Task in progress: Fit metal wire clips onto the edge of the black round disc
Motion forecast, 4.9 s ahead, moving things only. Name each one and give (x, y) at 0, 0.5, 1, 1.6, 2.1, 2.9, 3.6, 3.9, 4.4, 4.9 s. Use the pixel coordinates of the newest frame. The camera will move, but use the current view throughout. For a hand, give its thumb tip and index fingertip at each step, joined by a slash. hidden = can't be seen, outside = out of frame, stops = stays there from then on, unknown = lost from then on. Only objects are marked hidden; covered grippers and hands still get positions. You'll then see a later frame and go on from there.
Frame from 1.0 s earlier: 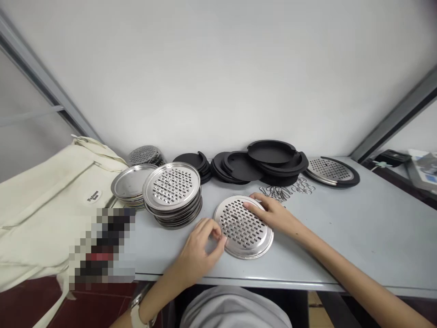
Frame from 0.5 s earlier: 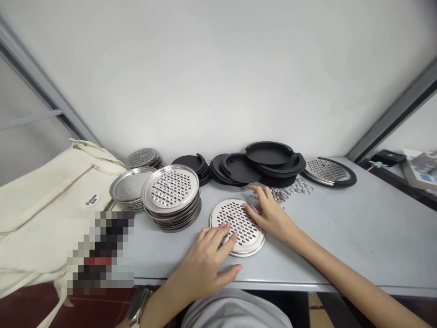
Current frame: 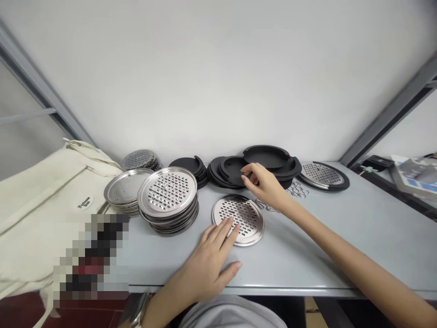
perforated round steel disc: (238, 220) (238, 220) (238, 220) (238, 220) (238, 215) (235, 216) (277, 219) (249, 216) (246, 216) (251, 217)
black round disc with raised rim: (267, 157) (267, 158) (265, 151) (247, 244) (236, 244) (242, 247) (231, 225) (233, 228) stops
left hand: (236, 264)/(240, 229) (235, 265)/(239, 231) (232, 263)/(232, 229) (226, 244)/(219, 242) (217, 236)/(218, 237) (218, 236)/(220, 232) (210, 226)/(205, 215) (215, 232)/(209, 217) (216, 233)/(209, 216) (216, 235)/(214, 219)
right hand: (244, 177)/(242, 173) (278, 152)/(288, 143) (282, 143)/(278, 139) (230, 210)/(225, 208) (244, 202)/(247, 202) (236, 200)/(248, 204) (271, 188)/(275, 195) (253, 197)/(260, 201) (252, 196)/(252, 193) (256, 199)/(252, 195)

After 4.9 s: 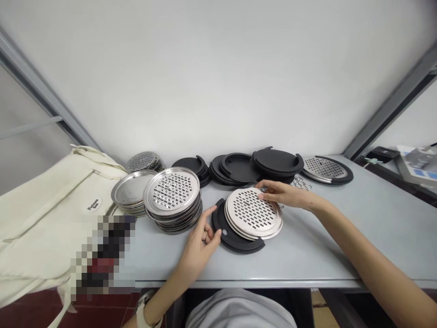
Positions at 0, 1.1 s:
black round disc with raised rim: (238, 225) (235, 238)
right hand: (258, 195)/(255, 192) (256, 207)/(248, 193)

